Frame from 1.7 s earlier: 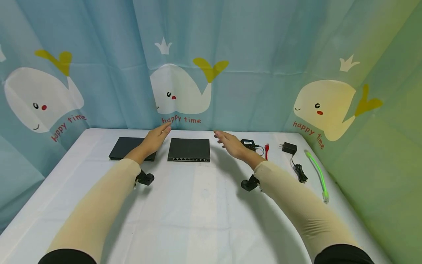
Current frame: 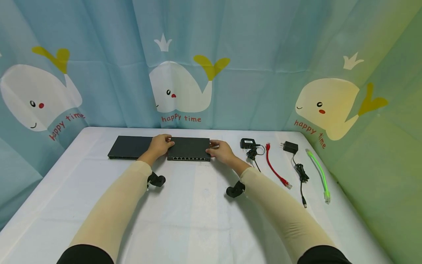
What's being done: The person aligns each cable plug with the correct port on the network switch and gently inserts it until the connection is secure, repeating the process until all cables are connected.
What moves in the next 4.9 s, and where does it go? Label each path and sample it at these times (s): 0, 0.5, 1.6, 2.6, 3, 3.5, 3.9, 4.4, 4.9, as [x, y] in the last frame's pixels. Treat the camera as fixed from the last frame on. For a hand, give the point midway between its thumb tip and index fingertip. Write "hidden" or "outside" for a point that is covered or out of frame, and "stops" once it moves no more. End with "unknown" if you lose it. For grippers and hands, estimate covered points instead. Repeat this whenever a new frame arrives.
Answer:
black network switch: [189, 149] [189, 148] [197, 151] [205, 155] [209, 157] [210, 158] [211, 156] stops
left hand: [180, 139] [181, 139] [188, 142] [194, 147] [198, 149] stops
right hand: [216, 145] [216, 145] [224, 149] [233, 153] [236, 156] [238, 157] [238, 155] stops

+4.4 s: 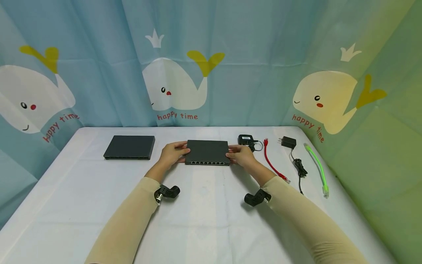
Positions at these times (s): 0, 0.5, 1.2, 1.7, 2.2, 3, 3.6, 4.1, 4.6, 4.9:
right hand: [235, 151] [237, 151] [261, 153] [269, 164] [266, 168] [258, 168] [252, 167] [255, 168] [249, 182] [249, 182]

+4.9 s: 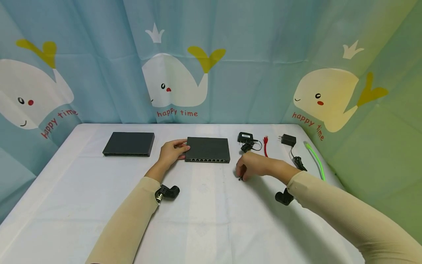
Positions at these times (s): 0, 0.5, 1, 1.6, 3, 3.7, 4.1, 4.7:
right hand: [249, 180] [247, 179] [245, 176] [241, 175] [239, 169] stops

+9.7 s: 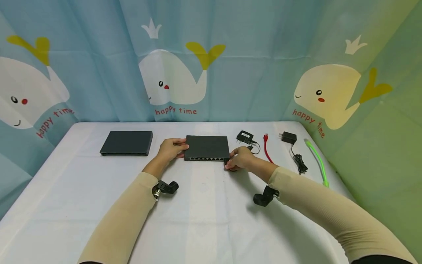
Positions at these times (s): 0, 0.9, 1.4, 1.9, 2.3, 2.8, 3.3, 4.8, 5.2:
right hand: [235, 162] [235, 163] [235, 163] [235, 162] [235, 162] [235, 161] [237, 159] [271, 127] [276, 131]

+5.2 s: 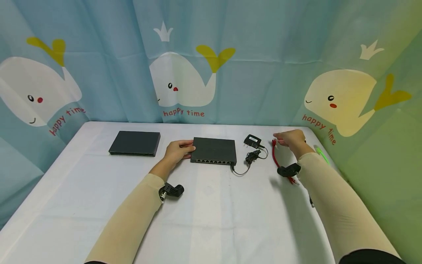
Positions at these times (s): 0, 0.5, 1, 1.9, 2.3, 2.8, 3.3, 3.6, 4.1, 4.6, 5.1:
red ethernet cable: [276, 163] [276, 163] [276, 164] [277, 164] [275, 167] [275, 172] [276, 176] [277, 181] [275, 187] [275, 192] [270, 199]
right hand: [285, 135] [284, 140] [285, 142] [288, 142] [286, 143] [285, 147] [281, 150] [280, 153] [276, 158] [273, 163] [271, 167]

